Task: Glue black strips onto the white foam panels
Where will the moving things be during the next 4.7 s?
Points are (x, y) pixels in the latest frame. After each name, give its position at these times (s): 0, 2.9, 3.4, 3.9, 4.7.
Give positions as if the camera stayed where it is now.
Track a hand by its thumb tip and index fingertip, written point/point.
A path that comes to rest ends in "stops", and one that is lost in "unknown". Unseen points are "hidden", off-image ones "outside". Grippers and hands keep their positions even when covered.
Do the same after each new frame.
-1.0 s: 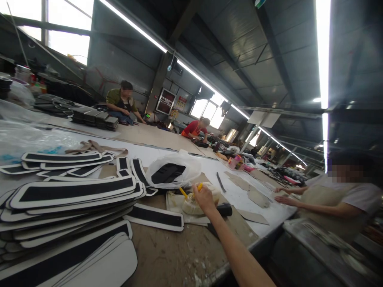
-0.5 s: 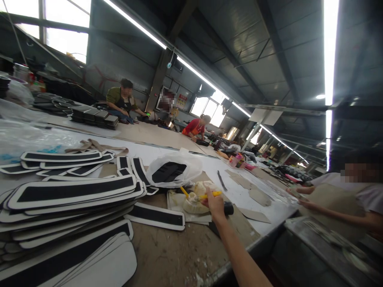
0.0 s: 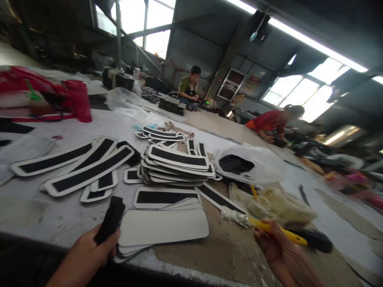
yellow-handled glue brush: (263, 226) (147, 277) (164, 279) (198, 237) (148, 216)
bunch of black strips: (110, 222) (84, 277) hidden hidden (101, 216)
black strip: hidden (109, 260) (145, 255) (185, 246) (154, 232)
left hand: (125, 227)/(115, 247) (102, 278)/outside unknown
right hand: (267, 218)/(264, 218) (122, 274)/(124, 286) (155, 246)/(160, 260) (173, 225)/(183, 234) (137, 225)/(148, 225)

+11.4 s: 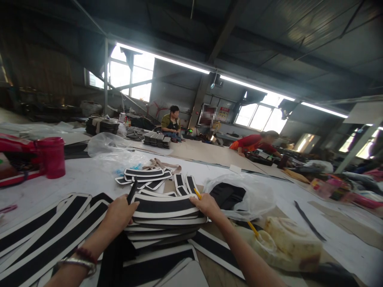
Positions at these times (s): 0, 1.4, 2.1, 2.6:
yellow-handled glue brush: (201, 201) (228, 240) outside outside
bunch of black strips: (127, 209) (106, 224) outside outside
left hand: (138, 200)/(135, 203) (122, 210)/(115, 218) outside outside
right hand: (192, 197)/(196, 205) (222, 211)/(220, 233) outside outside

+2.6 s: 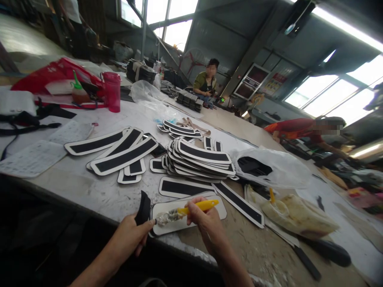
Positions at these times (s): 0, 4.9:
yellow-handled glue brush: (188, 210) (240, 236)
right hand: (191, 202)/(193, 206) (216, 223)/(209, 217)

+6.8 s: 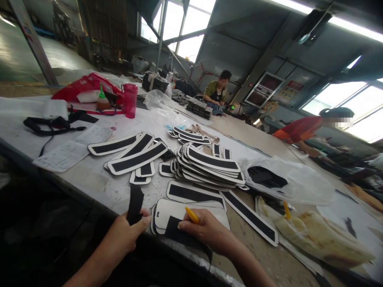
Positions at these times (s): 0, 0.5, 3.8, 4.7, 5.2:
yellow-handled glue brush: (196, 221) (178, 204) (240, 219) (251, 242) (245, 244)
bunch of black strips: (135, 206) (145, 202) (152, 203) (134, 204) (133, 208)
black strip: (191, 239) (186, 220) (191, 213) (191, 217) (193, 224)
left hand: (152, 214)/(147, 218) (155, 208)/(152, 213) (159, 206)/(151, 204) (156, 207)/(139, 229) (149, 214)/(140, 232)
right hand: (180, 224)/(190, 230) (169, 211)/(175, 213) (230, 212)/(236, 224) (238, 213)/(239, 229) (237, 216)/(234, 223)

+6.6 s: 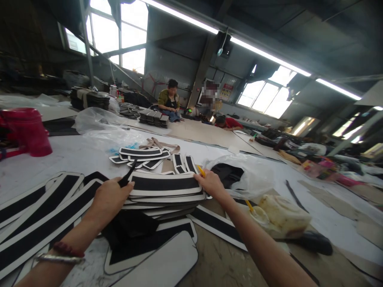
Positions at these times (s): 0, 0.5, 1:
yellow-handled glue brush: (205, 177) (240, 192) (197, 278)
black strip: (166, 183) (164, 188) (161, 197)
white foam panel: (166, 185) (164, 190) (161, 198)
right hand: (195, 175)/(198, 179) (233, 171)/(225, 183) (204, 243)/(194, 262)

